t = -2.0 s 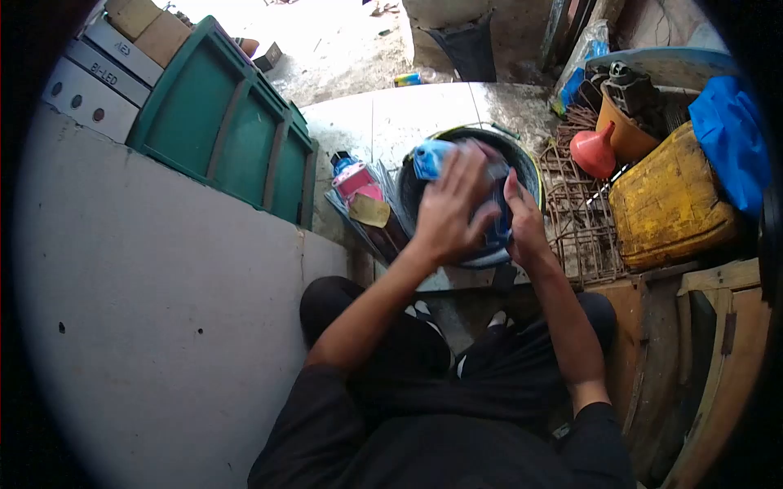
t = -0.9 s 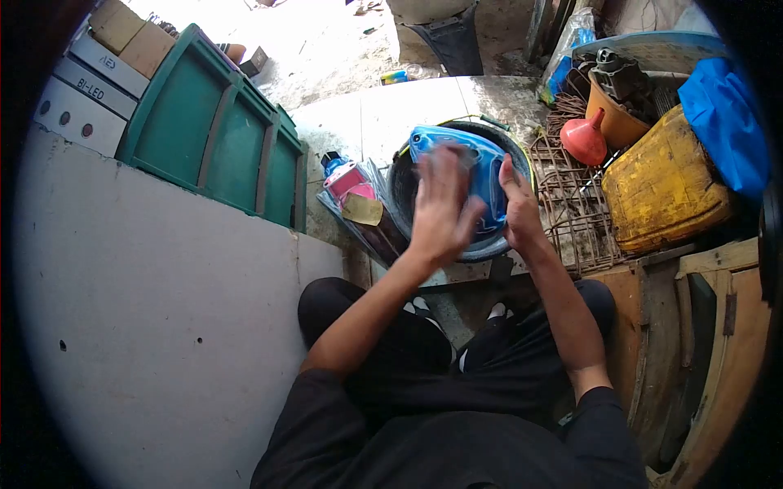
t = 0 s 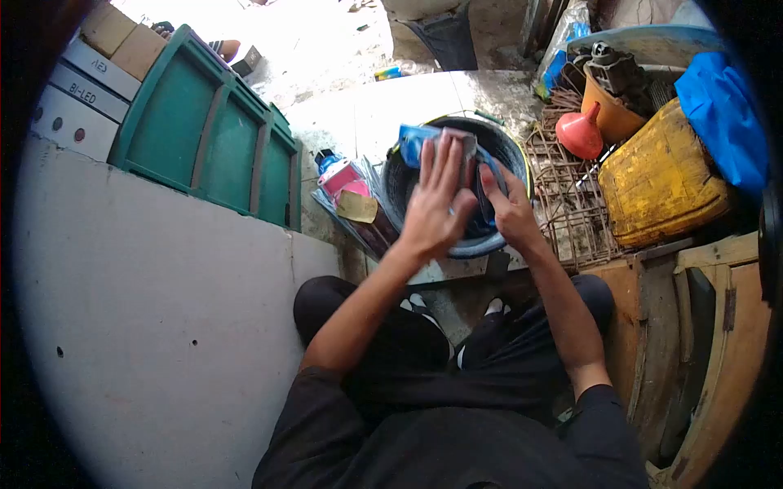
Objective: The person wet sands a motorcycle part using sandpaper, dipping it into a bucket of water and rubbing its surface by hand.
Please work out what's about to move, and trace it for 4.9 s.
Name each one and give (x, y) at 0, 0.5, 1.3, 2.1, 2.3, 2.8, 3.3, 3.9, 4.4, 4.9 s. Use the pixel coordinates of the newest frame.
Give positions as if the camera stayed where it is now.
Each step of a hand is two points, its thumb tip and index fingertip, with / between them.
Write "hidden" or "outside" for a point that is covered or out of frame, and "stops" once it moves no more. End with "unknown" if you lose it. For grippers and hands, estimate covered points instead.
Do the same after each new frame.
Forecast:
blue motorcycle cover part: (480, 178) (455, 196) (445, 189) (468, 184) (457, 192) (469, 184) (467, 161) (465, 158) (464, 159) (465, 186)
brown sandpaper piece: (458, 142) (420, 129) (399, 118) (438, 127) (410, 130) (419, 128) (484, 163) (477, 168) (479, 171) (417, 136)
left hand: (465, 185)/(446, 139) (436, 160)/(422, 126) (440, 156)/(422, 120) (456, 166)/(431, 124) (433, 150)/(407, 123) (426, 153)/(424, 126) (472, 197)/(481, 168) (468, 199)/(475, 169) (475, 209)/(483, 182) (425, 160)/(422, 138)
right hand: (477, 166)/(462, 161) (451, 206)/(440, 172) (455, 197)/(450, 169) (461, 194)/(458, 163) (470, 182)/(462, 166) (508, 154)/(474, 152) (514, 152)/(475, 153) (508, 156)/(472, 155) (510, 158)/(474, 155) (505, 155)/(465, 155)

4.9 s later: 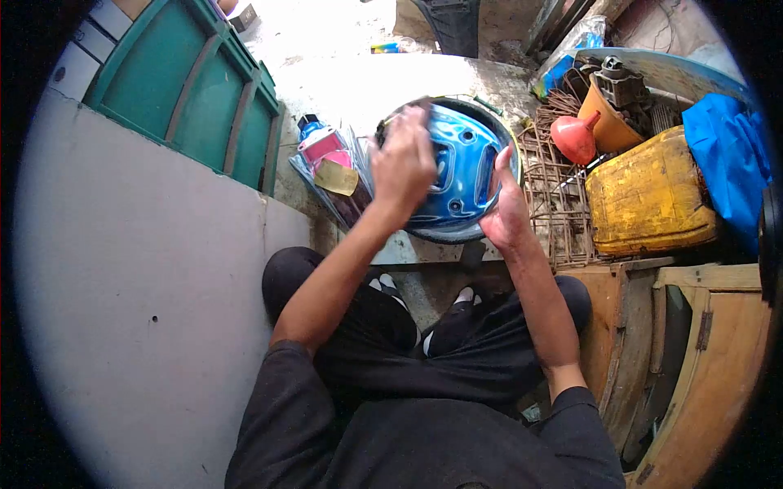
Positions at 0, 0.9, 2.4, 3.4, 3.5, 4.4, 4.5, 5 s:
blue motorcycle cover part: (462, 169) (457, 178) (475, 175) (477, 181) (468, 181) (458, 183) (465, 182) (469, 179)
brown sandpaper piece: (418, 110) (413, 105) (452, 118) (470, 135) (447, 116) (426, 110) (446, 118) (448, 120)
left hand: (423, 136)/(422, 113) (443, 129)/(425, 98) (456, 157)/(459, 121) (460, 165)/(468, 135) (441, 142)/(447, 116) (429, 133)/(426, 105) (443, 148)/(443, 119) (457, 151)/(457, 121)
right hand: (511, 144)/(467, 138) (500, 148)/(460, 146) (507, 141)/(482, 138) (498, 144)/(473, 142) (491, 147)/(468, 147) (497, 144)/(459, 151) (495, 147)/(461, 153) (508, 144)/(469, 146)

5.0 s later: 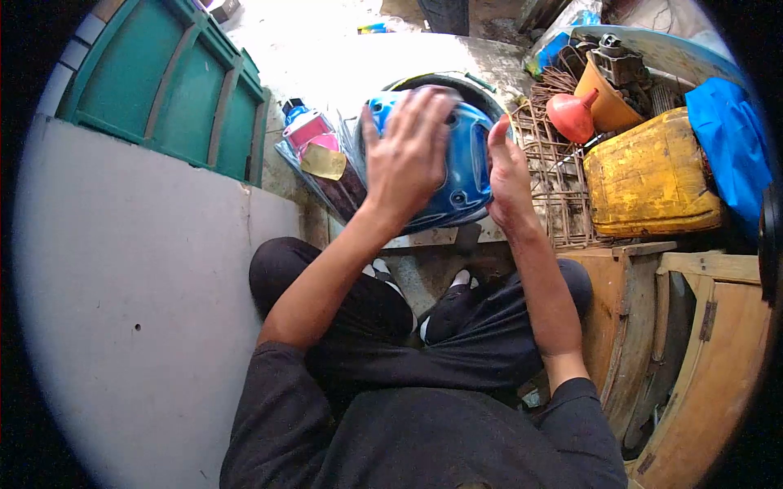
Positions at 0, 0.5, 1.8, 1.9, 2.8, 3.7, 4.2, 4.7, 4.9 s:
blue motorcycle cover part: (462, 159) (455, 164) (455, 169) (446, 164) (452, 168) (452, 162) (461, 157) (467, 155) (459, 157)
brown sandpaper piece: (438, 95) (435, 102) (453, 125) (422, 97) (442, 113) (429, 104) (437, 105) (469, 134) (406, 94)
left hand: (448, 129)/(447, 97) (444, 123)/(446, 105) (448, 134)/(457, 125) (421, 111)/(425, 99) (440, 131)/(447, 123) (432, 120)/(437, 111) (435, 121)/(441, 110) (463, 149)/(472, 142) (416, 109)/(422, 101)
right hand: (504, 120)/(462, 123) (481, 124)/(448, 128) (480, 124)/(451, 130) (479, 130)/(450, 137) (463, 137)/(442, 149) (491, 125)/(456, 143) (503, 123)/(467, 128) (495, 119)/(468, 115) (503, 120)/(471, 120)

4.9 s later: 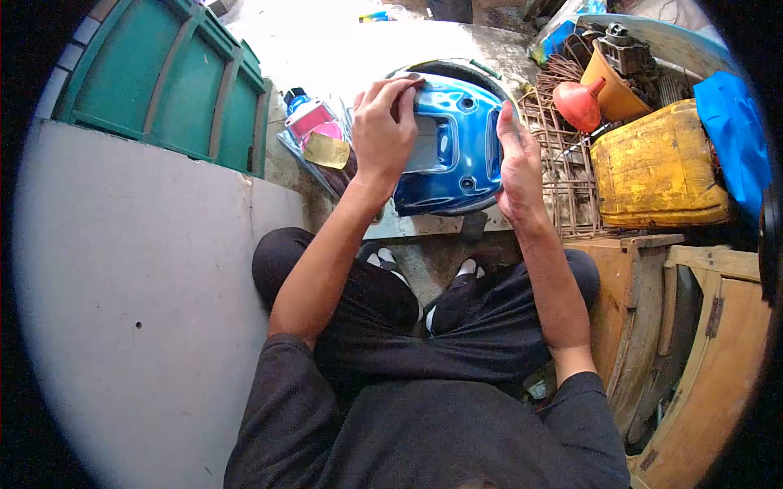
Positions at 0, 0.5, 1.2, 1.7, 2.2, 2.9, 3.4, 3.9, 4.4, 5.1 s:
blue motorcycle cover part: (465, 144) (472, 122) (472, 124) (453, 160) (446, 164) (445, 148) (462, 130) (481, 135) (482, 142) (512, 144)
brown sandpaper piece: (410, 81) (489, 133) (403, 75) (389, 74) hidden hidden (430, 120) (448, 105) (433, 103) (468, 114)
left hand: (420, 95)/(426, 87) (474, 143)/(484, 140) (405, 83)/(401, 76) (390, 78)/(386, 75) (415, 147)/(406, 143) (432, 133)/(423, 134) (438, 125)/(428, 119) (455, 121)/(449, 107) (445, 107)/(436, 93) (493, 150)/(483, 109)
right hand: (510, 106)/(477, 106) (513, 108)/(479, 108) (509, 98)/(491, 99) (453, 129)/(471, 135) (442, 129)/(473, 135) (452, 126)/(451, 129) (470, 134)/(464, 129) (483, 122)/(476, 120) (498, 117)/(485, 113) (568, 108)/(526, 97)

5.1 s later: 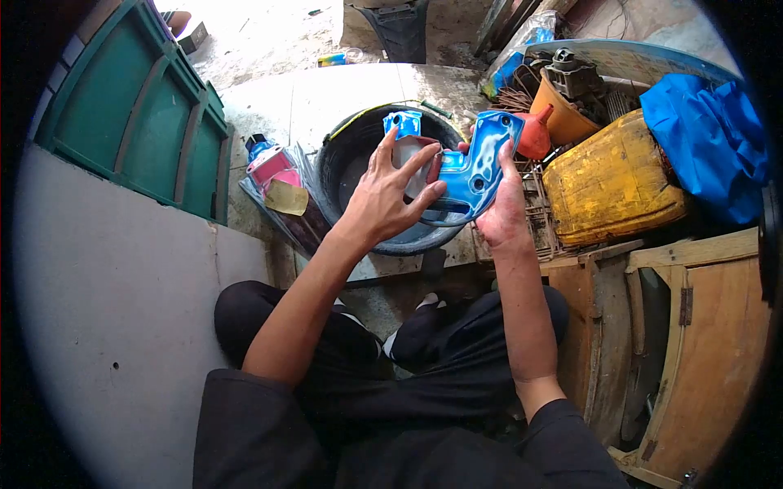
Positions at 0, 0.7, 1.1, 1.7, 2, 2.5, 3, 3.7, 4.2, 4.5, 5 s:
brown sandpaper piece: (418, 156) (406, 161) (406, 158) (420, 155) (406, 138) (428, 146) (423, 151) (430, 142) (428, 154) (429, 171) (421, 163)
left hand: (443, 188)/(433, 150) (429, 190)/(420, 156) (424, 184)/(419, 153) (429, 172)/(428, 147) (414, 159)/(415, 140) (432, 165)/(440, 139) (431, 172)/(432, 147) (427, 162)/(433, 137) (428, 165)/(428, 137) (440, 182)/(433, 161) (427, 165)/(413, 147)
right hand: (514, 140)/(474, 134) (477, 146)/(463, 137) (482, 142)/(462, 131) (509, 135)/(470, 132) (514, 137)/(475, 133) (521, 140)/(482, 136) (522, 142)/(484, 136) (514, 141)/(480, 134) (508, 142)/(476, 136) (503, 144)/(472, 138) (496, 143)/(464, 139)

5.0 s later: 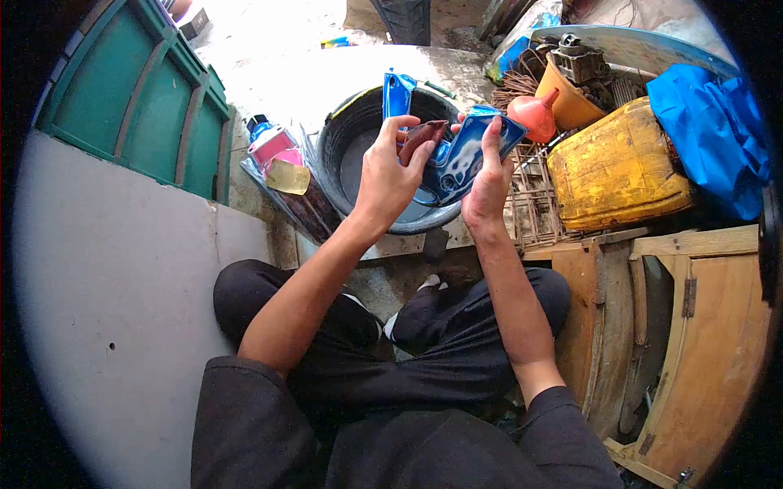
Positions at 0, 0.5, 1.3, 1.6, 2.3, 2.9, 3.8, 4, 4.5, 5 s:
brown sandpaper piece: (423, 139) (429, 150) (428, 153) (430, 157) (423, 152) (430, 153) (427, 149) (426, 154) (427, 149) (426, 143)
left hand: (430, 141)/(415, 124) (437, 152)/(425, 136) (435, 159)/(425, 144) (437, 163)/(428, 149) (433, 156)/(424, 142) (436, 159)/(428, 157) (431, 157)/(422, 153) (433, 162)/(424, 157) (430, 156)/(421, 147) (429, 148)/(420, 141)
right hand: (500, 120)/(467, 116) (491, 122)/(464, 121) (494, 124)/(466, 121) (496, 122)/(469, 121) (480, 126)/(456, 125) (489, 124)/(464, 123) (489, 128)/(462, 129) (489, 123)/(464, 127) (487, 128)/(466, 131) (483, 127)/(460, 133)

